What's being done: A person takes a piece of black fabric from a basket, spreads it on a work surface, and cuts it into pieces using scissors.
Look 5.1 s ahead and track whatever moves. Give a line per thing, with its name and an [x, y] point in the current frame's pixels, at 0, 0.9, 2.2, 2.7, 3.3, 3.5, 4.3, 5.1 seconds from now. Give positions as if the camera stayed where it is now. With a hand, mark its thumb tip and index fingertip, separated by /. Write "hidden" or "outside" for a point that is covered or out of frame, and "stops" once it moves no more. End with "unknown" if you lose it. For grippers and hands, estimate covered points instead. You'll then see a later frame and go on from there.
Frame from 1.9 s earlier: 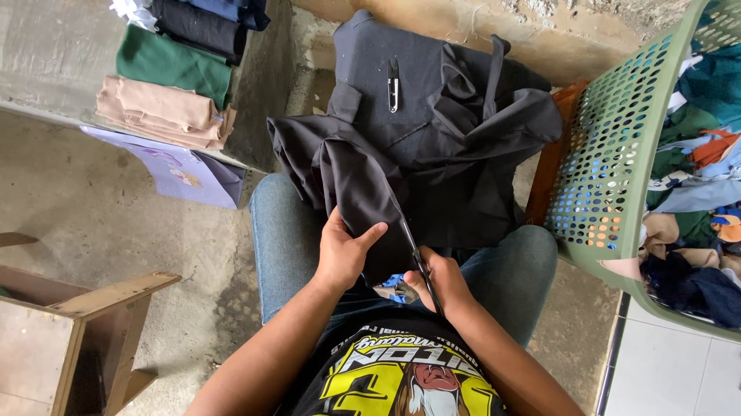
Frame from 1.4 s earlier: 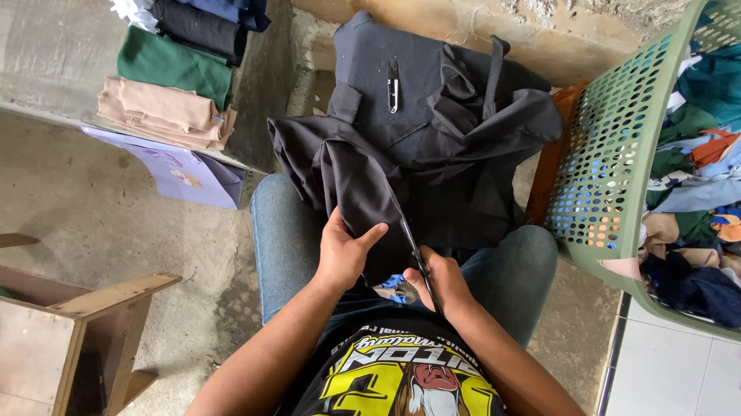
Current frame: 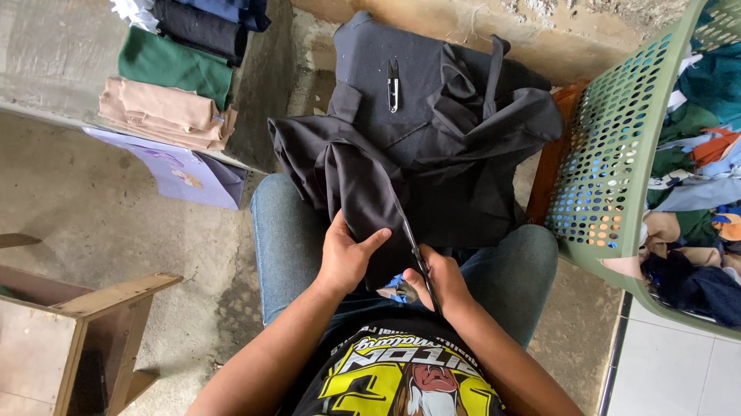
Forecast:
right hand: [398, 274]/[413, 267] [396, 269]/[414, 267] [397, 271]/[415, 270] [397, 276]/[413, 267] [399, 276]/[413, 268] [399, 274]/[414, 268] [398, 265]/[413, 266] [415, 262]/[415, 254]

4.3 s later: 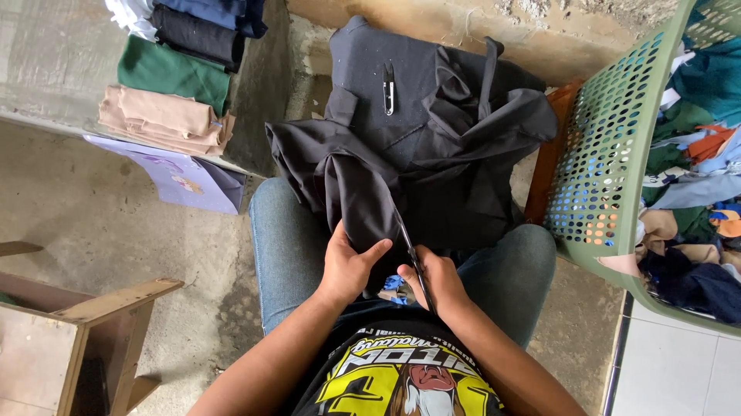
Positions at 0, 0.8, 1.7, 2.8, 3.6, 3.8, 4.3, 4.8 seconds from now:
black-handled scissors: [412, 251] [426, 249] [430, 239] [412, 256] stops
left hand: [396, 239]/[372, 223] [385, 229]/[373, 228] [385, 234]/[370, 225] [381, 220]/[365, 212] stops
right hand: [395, 267]/[410, 267] [411, 263]/[412, 255] [399, 260]/[411, 239] [393, 278]/[399, 261] [390, 270]/[395, 259] [392, 269]/[397, 263] [392, 267]/[400, 268] [391, 267]/[404, 271]

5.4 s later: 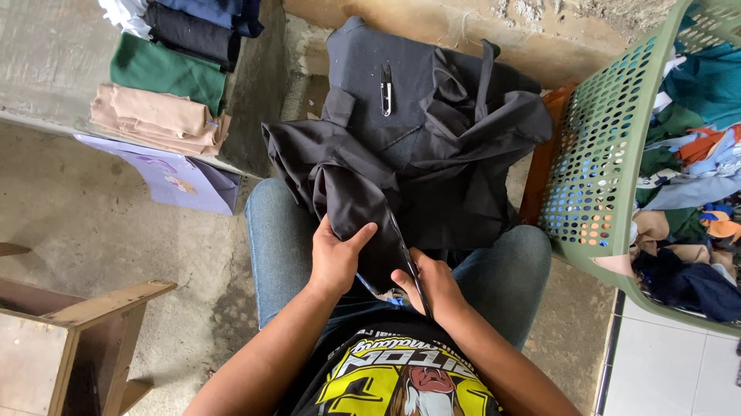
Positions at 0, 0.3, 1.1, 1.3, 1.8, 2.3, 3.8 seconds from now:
black-handled scissors: [409, 259] [411, 255] [408, 255] [409, 255] [408, 254] [429, 244] [410, 124]
left hand: [378, 221]/[359, 216] [378, 221]/[358, 215] [383, 230]/[363, 221] [384, 231]/[364, 222] [383, 231]/[364, 222] [379, 225]/[362, 219] [326, 199]/[323, 201]
right hand: [387, 270]/[405, 270] [388, 278]/[405, 268] [384, 268]/[398, 261] [385, 266]/[398, 263] [389, 264]/[402, 264] [402, 256]/[413, 246] [410, 137]/[418, 120]

